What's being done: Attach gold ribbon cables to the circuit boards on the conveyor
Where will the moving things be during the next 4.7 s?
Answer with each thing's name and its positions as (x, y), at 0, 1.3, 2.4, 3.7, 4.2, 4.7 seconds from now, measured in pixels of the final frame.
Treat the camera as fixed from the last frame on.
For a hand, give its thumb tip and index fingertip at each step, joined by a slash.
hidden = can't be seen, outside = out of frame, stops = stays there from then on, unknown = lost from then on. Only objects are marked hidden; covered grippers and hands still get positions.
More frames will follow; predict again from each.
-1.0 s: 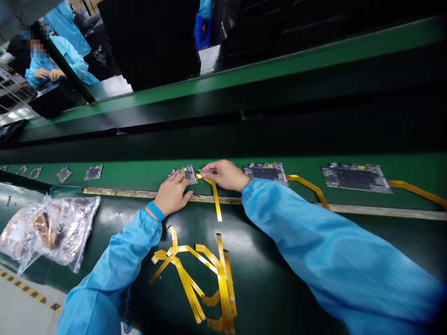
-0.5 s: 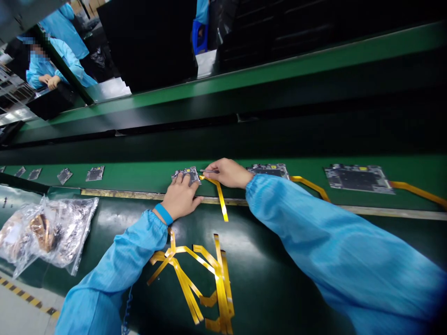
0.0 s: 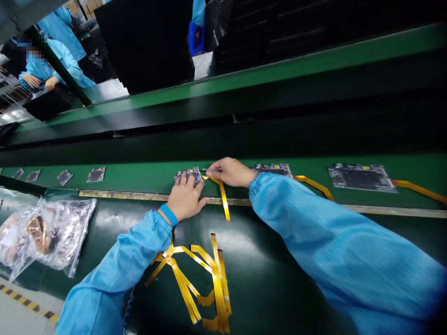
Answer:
thin gray pry tool: (214, 170) (231, 170) (197, 225) (186, 194) (193, 186) (196, 176)
gold ribbon cable: (223, 194) (242, 194) (227, 199) stops
gold ribbon cable: hidden hidden hidden (168, 210) (176, 195) (185, 190)
dark circuit board: (189, 177) (201, 178) (190, 193) stops
left hand: (207, 198)/(201, 182) (230, 200)/(217, 179) (173, 185)/(176, 181) (172, 200)/(170, 204) (173, 180)/(171, 184) (170, 179)/(170, 183)
right hand: (206, 173)/(207, 177) (220, 171)/(218, 174) (191, 224)/(192, 227) (170, 202)/(176, 179) (176, 190)/(186, 187) (183, 181)/(194, 182)

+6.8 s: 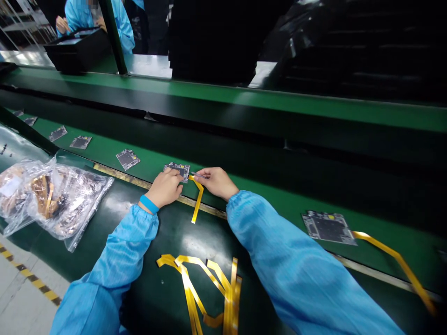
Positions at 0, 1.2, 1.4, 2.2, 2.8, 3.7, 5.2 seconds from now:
thin gray pry tool: (201, 175) (217, 177) (215, 177) (216, 197) (167, 265) (195, 232) (204, 183)
gold ribbon cable: (199, 196) (216, 197) (218, 201) (224, 200) (249, 209) stops
gold ribbon cable: hidden hidden hidden hidden hidden (190, 255) (207, 208)
dark circuit board: (177, 171) (189, 176) (191, 176) (203, 180) (256, 196) stops
dark circuit board: (128, 159) (128, 159) (128, 159) (128, 159) (128, 159) (163, 172) (181, 173)
left hand: (179, 185)/(182, 181) (208, 201)/(202, 182) (210, 201)/(204, 182) (202, 195)/(210, 191) (195, 179)/(204, 177) (167, 179)/(165, 165) (183, 179)/(181, 175)
right hand: (190, 179)/(193, 178) (205, 177)/(204, 181) (207, 178)/(204, 180) (207, 203)/(207, 199) (168, 265)/(168, 265) (185, 234)/(181, 233) (192, 188)/(195, 189)

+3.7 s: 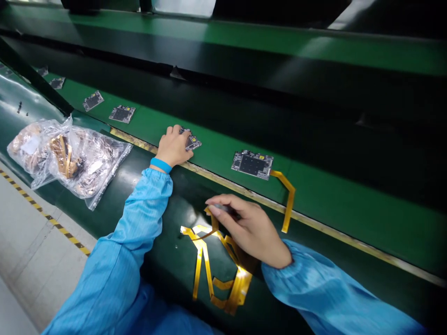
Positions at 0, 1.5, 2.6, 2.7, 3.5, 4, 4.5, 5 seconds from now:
thin gray pry tool: (221, 207) (233, 157) (249, 153) (253, 153) (248, 157) (254, 159) (261, 161) (267, 164)
gold ribbon cable: (212, 228) (232, 184) (239, 180) (241, 179) (236, 183) (243, 186) (250, 188) (255, 191)
dark circuit board: (187, 140) (207, 143) (220, 142) (220, 142) (223, 151) (230, 153) (235, 155) (242, 158)
left hand: (188, 150)/(188, 135) (207, 151)/(205, 147) (224, 155)/(226, 160) (226, 156)/(228, 160) (217, 166)/(224, 162) (222, 174)/(229, 167) (230, 181)/(237, 170) (250, 193)/(253, 169)
right hand: (209, 207)/(203, 206) (218, 161)/(219, 163) (230, 153)/(231, 154) (234, 153)/(235, 158) (236, 159)/(237, 165) (242, 162)/(244, 167) (252, 164)/(248, 168) (258, 167)/(254, 172)

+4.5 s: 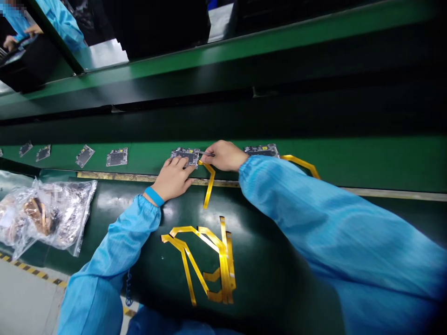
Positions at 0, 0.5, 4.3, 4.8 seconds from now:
left hand: (192, 179)/(194, 168) (210, 183)/(205, 163) unknown

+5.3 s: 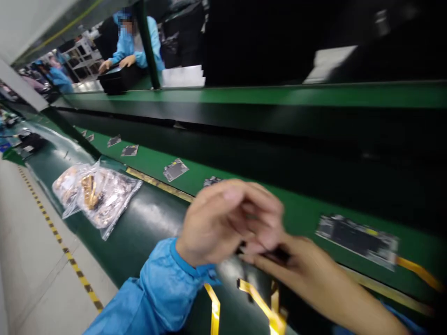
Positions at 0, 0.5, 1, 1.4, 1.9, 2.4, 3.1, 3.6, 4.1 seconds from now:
thin gray pry tool: hidden (353, 230) (344, 222) (324, 207) (295, 199) (297, 204) (298, 204) hidden hidden
gold ribbon cable: hidden hidden hidden outside (384, 256) (377, 257) (378, 262) (416, 285) (410, 285)
dark circuit board: (214, 183) (214, 183) (214, 183) (234, 187) (242, 190) (251, 194) (257, 196) (267, 200) (279, 204)
left hand: (252, 188)/(274, 219) (313, 241)/(288, 239) (275, 209)/(268, 213) (255, 198)/(253, 199) (257, 198)/(258, 202) (261, 209)/(261, 212) (285, 235)/(284, 210) (310, 246)/(292, 212) (322, 253)/(304, 219)
right hand: (252, 259)/(251, 247) (306, 227)/(328, 228) (317, 213)/(298, 218) (302, 203)/(296, 212) (282, 199)/(278, 204) (283, 202)/(279, 204) (287, 204)/(283, 206) (304, 202)/(293, 207) (309, 210)/(301, 213)

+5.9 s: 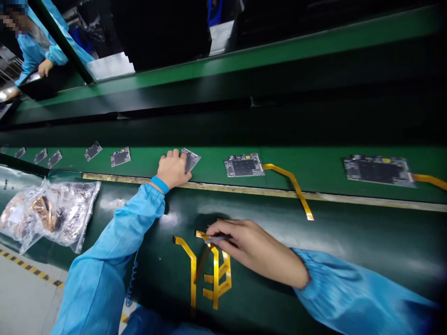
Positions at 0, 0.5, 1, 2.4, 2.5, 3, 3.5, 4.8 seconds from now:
thin gray pry tool: (217, 239) (228, 169) (223, 155) (218, 160) (219, 159) (225, 160) (233, 155) (206, 240)
gold ribbon cable: (208, 249) (223, 191) (223, 176) (218, 179) (219, 179) (224, 179) (236, 180) (260, 181)
dark circuit board: (187, 159) (182, 154) (187, 153) (197, 157) (198, 157) (202, 158) (207, 158) (224, 160)
left hand: (187, 171)/(182, 158) (183, 160)/(183, 158) (191, 161)/(189, 157) (191, 169)/(193, 168) (192, 171)/(195, 169) (217, 184)/(213, 164) (225, 185)/(220, 166) (191, 207)/(191, 208)
right hand: (214, 236)/(207, 240) (212, 173)/(213, 177) (208, 160)/(210, 161) (210, 164)/(209, 165) (210, 164)/(210, 165) (216, 163)/(216, 166) (224, 155)/(224, 160) (209, 237)/(211, 241)

